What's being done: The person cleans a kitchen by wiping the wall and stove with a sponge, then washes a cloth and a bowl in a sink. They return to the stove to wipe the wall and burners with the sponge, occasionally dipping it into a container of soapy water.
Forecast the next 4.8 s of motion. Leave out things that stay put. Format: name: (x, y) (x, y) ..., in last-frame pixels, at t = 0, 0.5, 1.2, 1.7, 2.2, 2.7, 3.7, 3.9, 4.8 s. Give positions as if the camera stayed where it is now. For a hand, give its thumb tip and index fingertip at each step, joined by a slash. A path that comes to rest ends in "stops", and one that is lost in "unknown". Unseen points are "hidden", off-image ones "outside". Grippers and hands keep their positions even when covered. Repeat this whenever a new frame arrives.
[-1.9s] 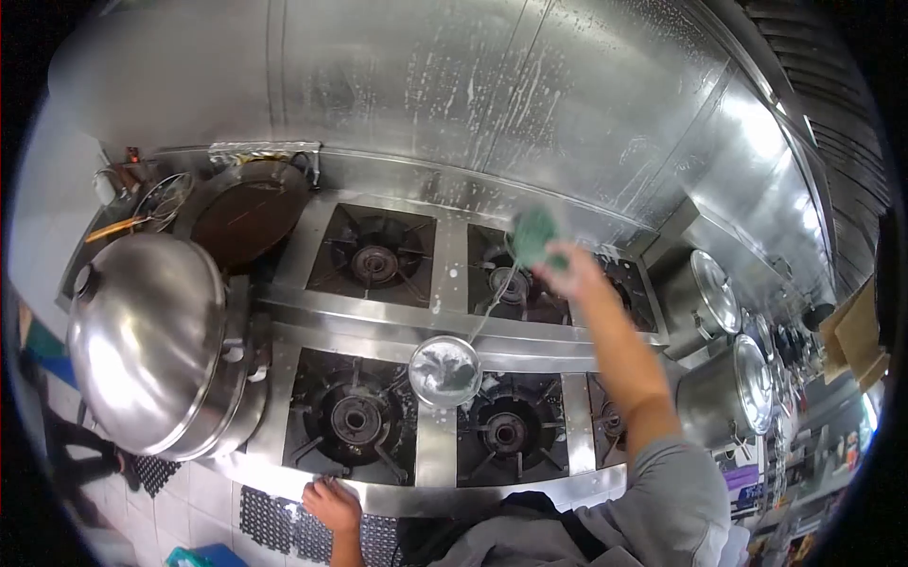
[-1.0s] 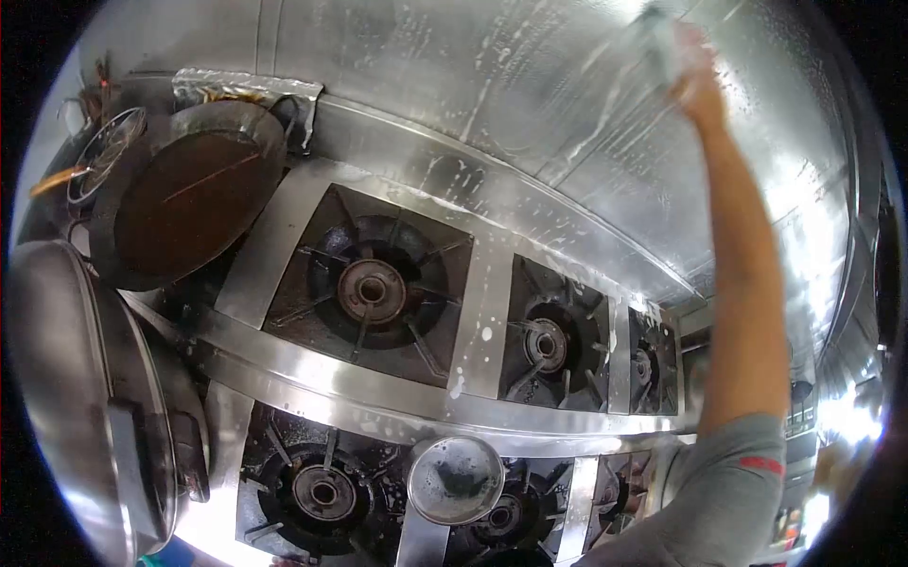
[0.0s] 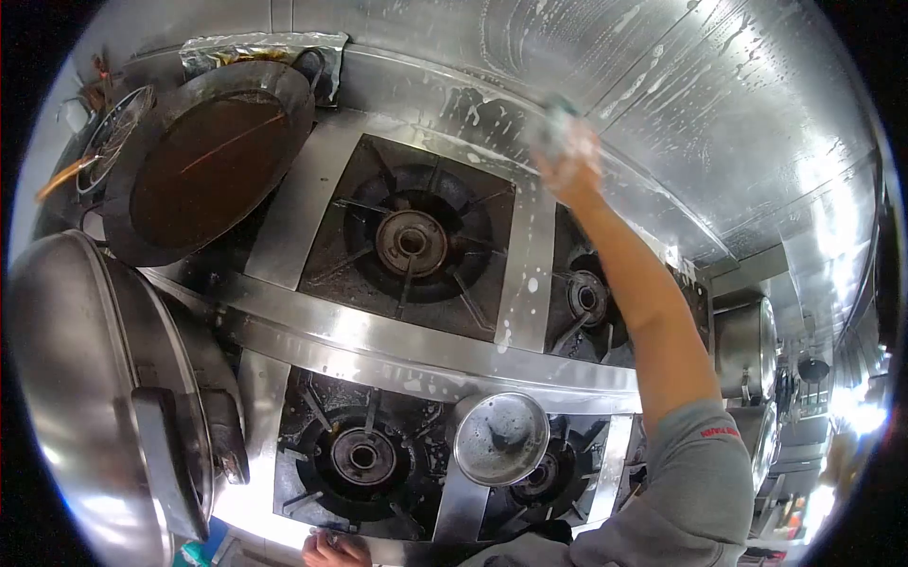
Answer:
green scouring sponge: (555, 128) (412, 118) (465, 155) (300, 194) (431, 346) (544, 257) (657, 368) (660, 305) (664, 255)
left hand: (337, 537)/(324, 534) (340, 536)/(324, 531) (338, 539)/(318, 531) (338, 541)/(319, 533) (342, 549)/(328, 545) (345, 545)/(327, 542) (363, 543)/(345, 550) stops
right hand: (539, 152)/(555, 116) (430, 134)/(402, 115) (480, 161)/(467, 148) (325, 194)/(323, 192) (449, 366)/(422, 359) (549, 276)/(537, 253) (660, 375)/(658, 357) (661, 320)/(659, 297) (660, 252)/(658, 253)

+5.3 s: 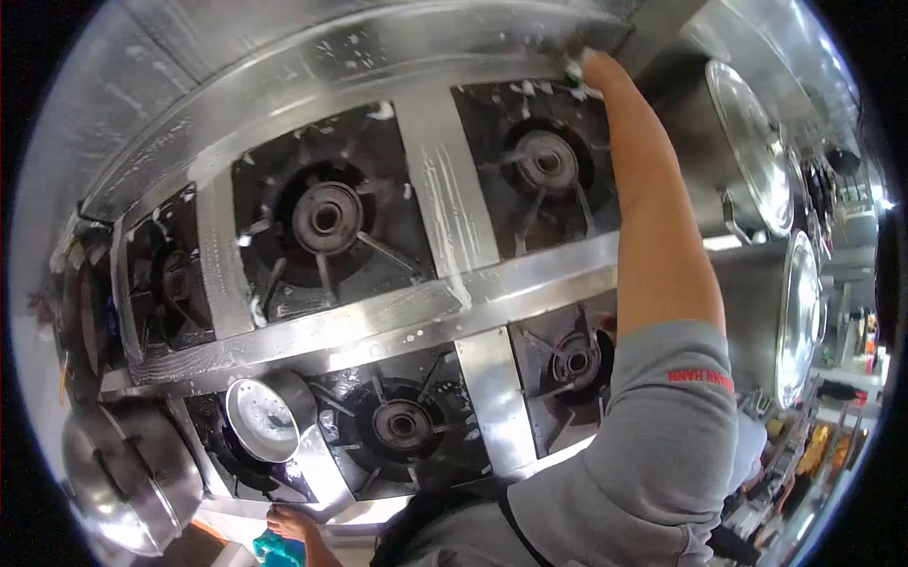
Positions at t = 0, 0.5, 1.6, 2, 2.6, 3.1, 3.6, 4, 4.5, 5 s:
green scouring sponge: (579, 68) (649, 201) (655, 207) (560, 14) (362, 32) (559, 42) (483, 16) (403, 1) (110, 182) (196, 148)
right hand: (591, 66)/(591, 64) (638, 230)/(648, 222) (664, 207)/(667, 203) (560, 10)/outside (358, 44)/(347, 22) (529, 26)/(554, 24) (165, 166)/(167, 128) (363, 32)/(361, 4) (110, 203)/(95, 196) (184, 167)/(168, 166)

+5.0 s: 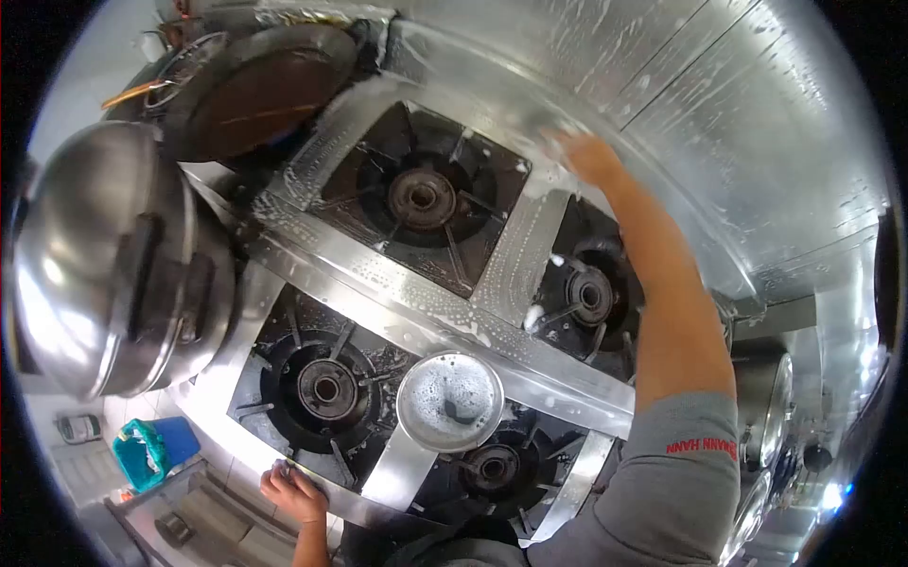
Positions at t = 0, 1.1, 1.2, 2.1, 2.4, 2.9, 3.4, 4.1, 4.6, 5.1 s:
green scouring sponge: (556, 146) (445, 410) (445, 410) (445, 410) (445, 410) (445, 410) (445, 410) (439, 375) (437, 392) (452, 370)
purple cloth: (284, 471) (309, 464) (305, 479) (350, 553) (451, 555) (529, 551) (500, 548) (398, 501) (383, 498) (383, 498)
left hand: (293, 473)/(279, 466) (291, 491)/(280, 486) (293, 513)/(291, 505) outside outside outside outside (325, 524)/(329, 511) (262, 498)/(264, 490) (245, 533)/(245, 530)
right hand: (557, 154)/(543, 133) (376, 561)/(373, 541) outside/(348, 546) outside outside outside outside (447, 377)/(454, 372) (449, 390)/(460, 384) (458, 364)/(459, 349)

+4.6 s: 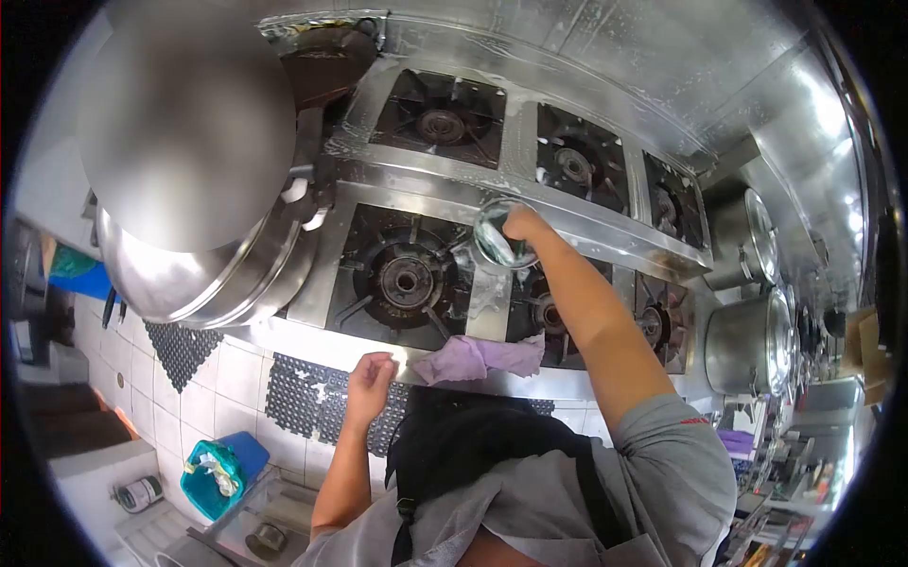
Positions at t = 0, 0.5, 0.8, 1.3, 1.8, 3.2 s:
left hand: (389, 364)/(389, 357) (357, 470)/(355, 471) (416, 538)/(414, 541) (369, 508)/(375, 508) (277, 503)/(279, 507) (155, 451)/(161, 453)
right hand: (506, 230)/(511, 229) (501, 232)/(498, 223) (504, 231)/(502, 225) (527, 220)/(530, 214) (531, 236)/(541, 228) (67, 395)/(69, 394)

